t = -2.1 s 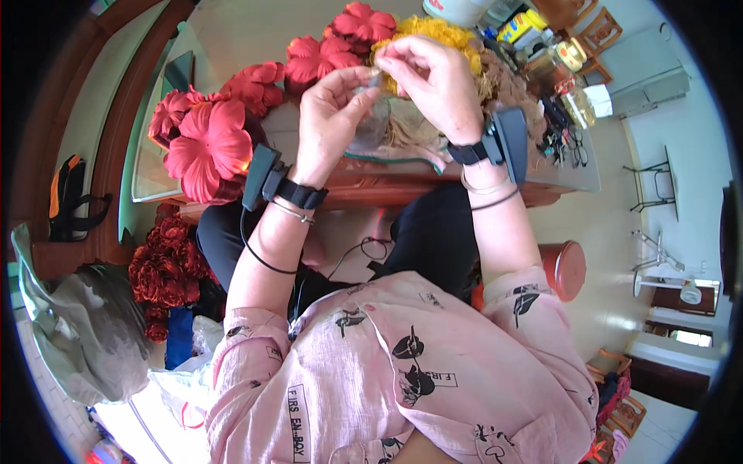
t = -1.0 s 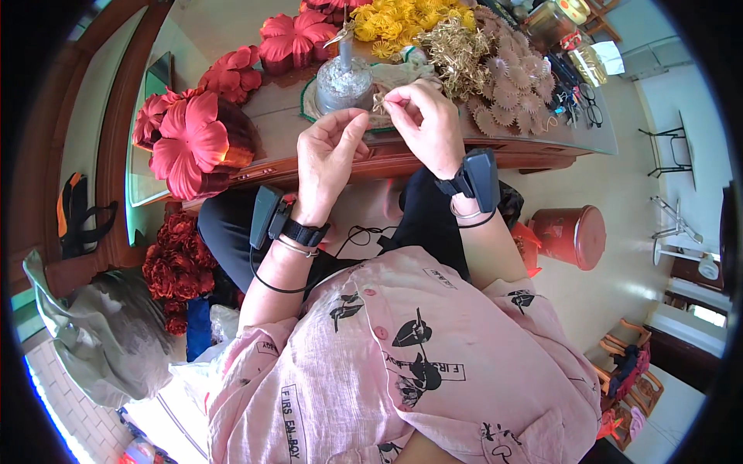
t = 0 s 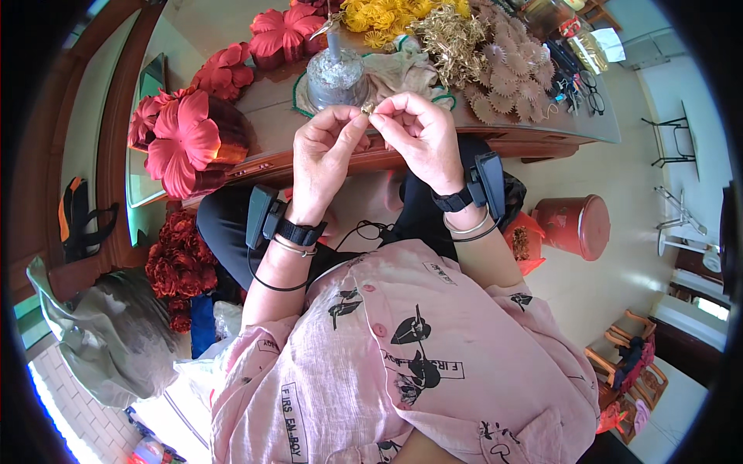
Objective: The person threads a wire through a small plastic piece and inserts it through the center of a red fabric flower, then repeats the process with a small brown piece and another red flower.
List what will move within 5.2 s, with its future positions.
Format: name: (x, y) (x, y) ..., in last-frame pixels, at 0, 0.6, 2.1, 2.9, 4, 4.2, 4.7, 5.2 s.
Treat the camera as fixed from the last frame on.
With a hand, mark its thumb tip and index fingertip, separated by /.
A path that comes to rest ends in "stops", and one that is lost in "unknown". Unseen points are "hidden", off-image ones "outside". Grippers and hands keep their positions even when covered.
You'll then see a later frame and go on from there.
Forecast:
small gold-brown stamen piece: (368, 108) (369, 121) (357, 129) (360, 133) (357, 137) (357, 136) (357, 114) (356, 118)
left hand: (362, 121)/(365, 115) (357, 128)/(357, 118) (344, 134)/(345, 127) (349, 140)/(349, 125) (350, 148)/(354, 123) (348, 147)/(350, 129) (349, 125)/(345, 111) (351, 127)/(348, 109)
right hand: (375, 119)/(378, 115) (375, 134)/(379, 132) (362, 145)/(367, 132) (368, 146)/(366, 128) (371, 146)/(368, 129) (371, 143)/(367, 127) (366, 122)/(361, 109) (369, 131)/(372, 115)

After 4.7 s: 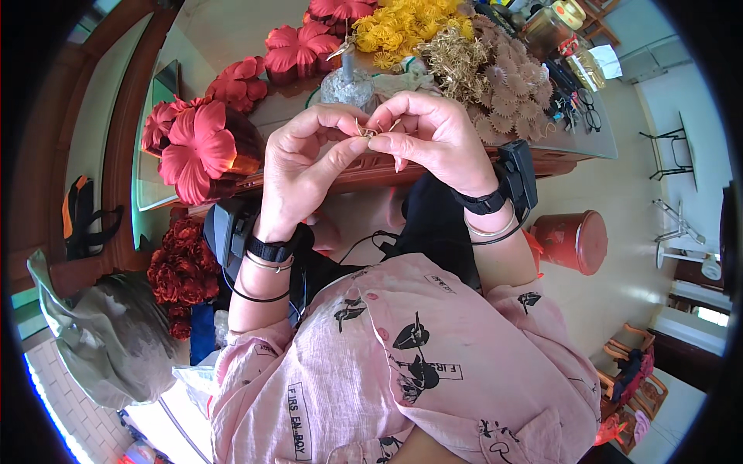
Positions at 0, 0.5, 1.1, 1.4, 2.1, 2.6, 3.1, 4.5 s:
small gold-brown stamen piece: (369, 133) (368, 137) (359, 72) (352, 27) (343, 20) (341, 19) (339, 18) (346, 22)
left hand: (361, 143)/(358, 130) (363, 145)/(362, 128) (352, 82)/(351, 74) (332, 27)/(341, 32) (318, 22)/(331, 26) (316, 21)/(328, 24) (316, 20)/(328, 22) (328, 23)/(338, 31)
right hand: (377, 141)/(373, 128) (380, 150)/(383, 134) (377, 76)/(377, 68) (371, 17)/(360, 16) (353, 8)/(348, 10) (351, 7)/(346, 9) (349, 5)/(346, 7) (351, 13)/(354, 12)

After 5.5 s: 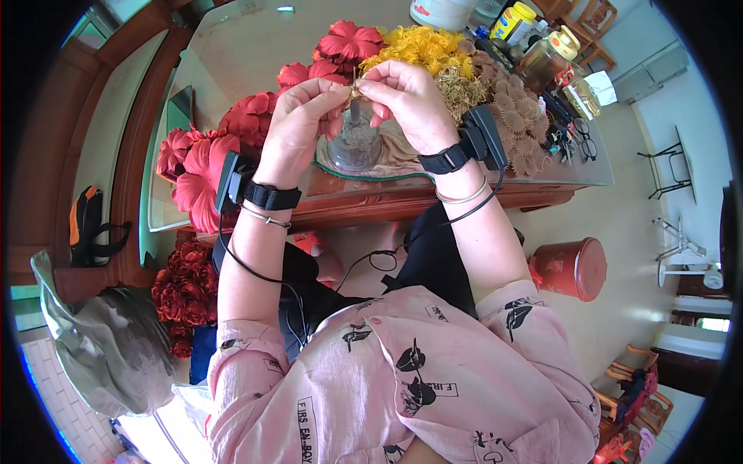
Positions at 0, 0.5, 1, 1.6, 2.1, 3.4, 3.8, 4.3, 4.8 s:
left hand: (342, 87)/(345, 98) (336, 111)/(339, 118) (347, 182)/(349, 190) (245, 217)/(250, 220) (199, 232)/(205, 233) (176, 159)/(177, 159) stops
right hand: (360, 83)/(360, 84) (387, 112)/(390, 109) (416, 158)/(416, 154) (222, 133)/(226, 119) (182, 162)/(182, 145) (178, 143)/(182, 142) (180, 140)/(183, 139) stops

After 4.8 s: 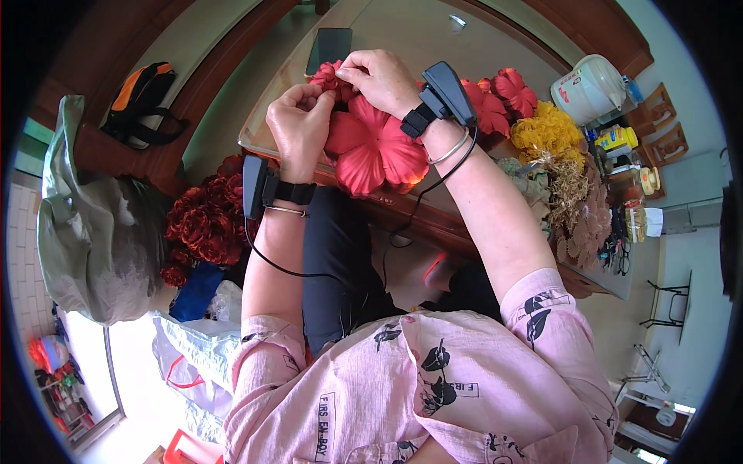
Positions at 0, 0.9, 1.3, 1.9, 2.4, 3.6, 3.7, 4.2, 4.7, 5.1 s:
small red fabric flower: (331, 78) (353, 52) (402, 34) (483, 161) (545, 215) (564, 172) (562, 175) (572, 179) (587, 190) (587, 190)
yellow plastic stamen piece: hidden hidden hidden hidden hidden hidden hidden hidden (523, 148) (547, 162)
left hand: (328, 91)/(323, 93) (326, 95)/(324, 96) (326, 98)/(319, 98) (457, 162)/(450, 143) (507, 198)/(513, 192) (525, 145)/(525, 150) (521, 144)/(522, 148) (507, 133)/(511, 146) (491, 151)/(492, 182) (514, 199)/(514, 209)
right hand: (339, 71)/(342, 73) (371, 43)/(369, 52) (421, 25)/(411, 30) (483, 144)/(469, 138) (513, 197)/(512, 189) (539, 150)/(535, 146) (539, 153)/(533, 150) (541, 167)/(542, 163) (510, 159)/(515, 162) (549, 166)/(548, 161)

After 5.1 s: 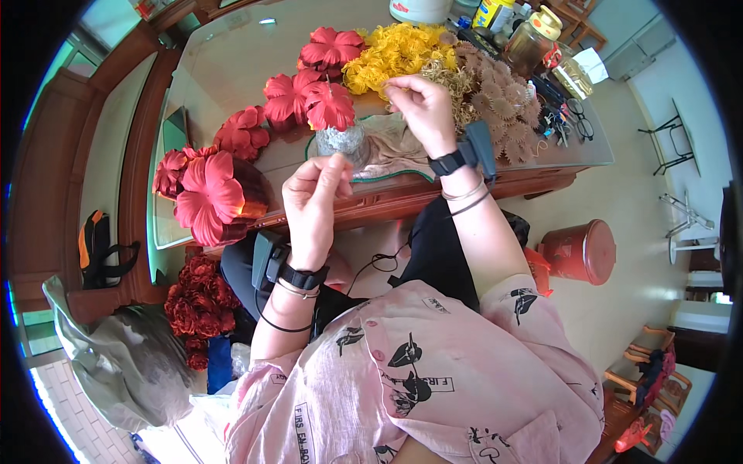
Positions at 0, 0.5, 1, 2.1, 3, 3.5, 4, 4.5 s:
yellow plastic stamen piece: (384, 88) (346, 114) (322, 75) (329, 90) (333, 95) stops
left hand: (336, 159)/(349, 166) (338, 125)/(340, 119) (316, 82)/(324, 86) (321, 90)/(325, 93) (323, 88)/(326, 96) (324, 94)/(327, 101) (328, 128)/(329, 136) (316, 182)/(316, 190)
right hand: (388, 90)/(386, 86) (368, 112)/(358, 114) (336, 68)/(333, 71) (339, 86)/(337, 89) (340, 86)/(339, 93) (338, 90)/(339, 96) (374, 128)/(383, 119) (367, 157)/(372, 151)

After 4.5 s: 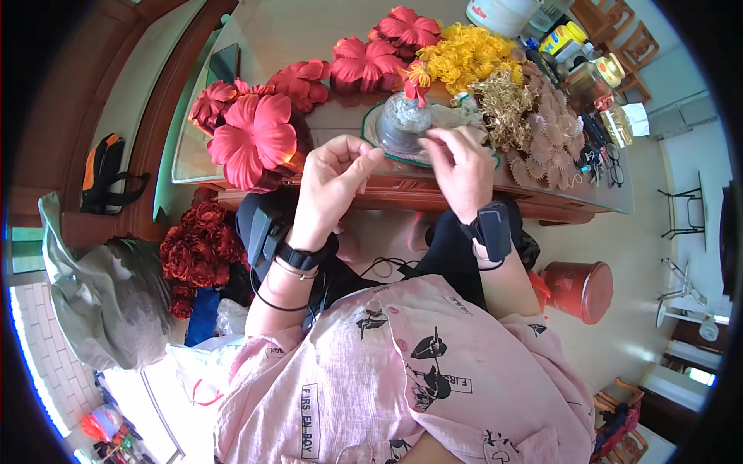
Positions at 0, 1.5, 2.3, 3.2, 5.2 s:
larger red fabric flower: (300, 82) (310, 91) (397, 140) (423, 55) (413, 82)
left hand: (379, 151)/(375, 159) (308, 165)/(319, 141) (385, 143)/(386, 131) (398, 44)/(409, 43) (357, 110)/(369, 123)
right hand: (428, 142)/(434, 137) (324, 81)/(318, 84) (413, 153)/(415, 133) (437, 44)/(432, 40) (444, 147)/(450, 145)

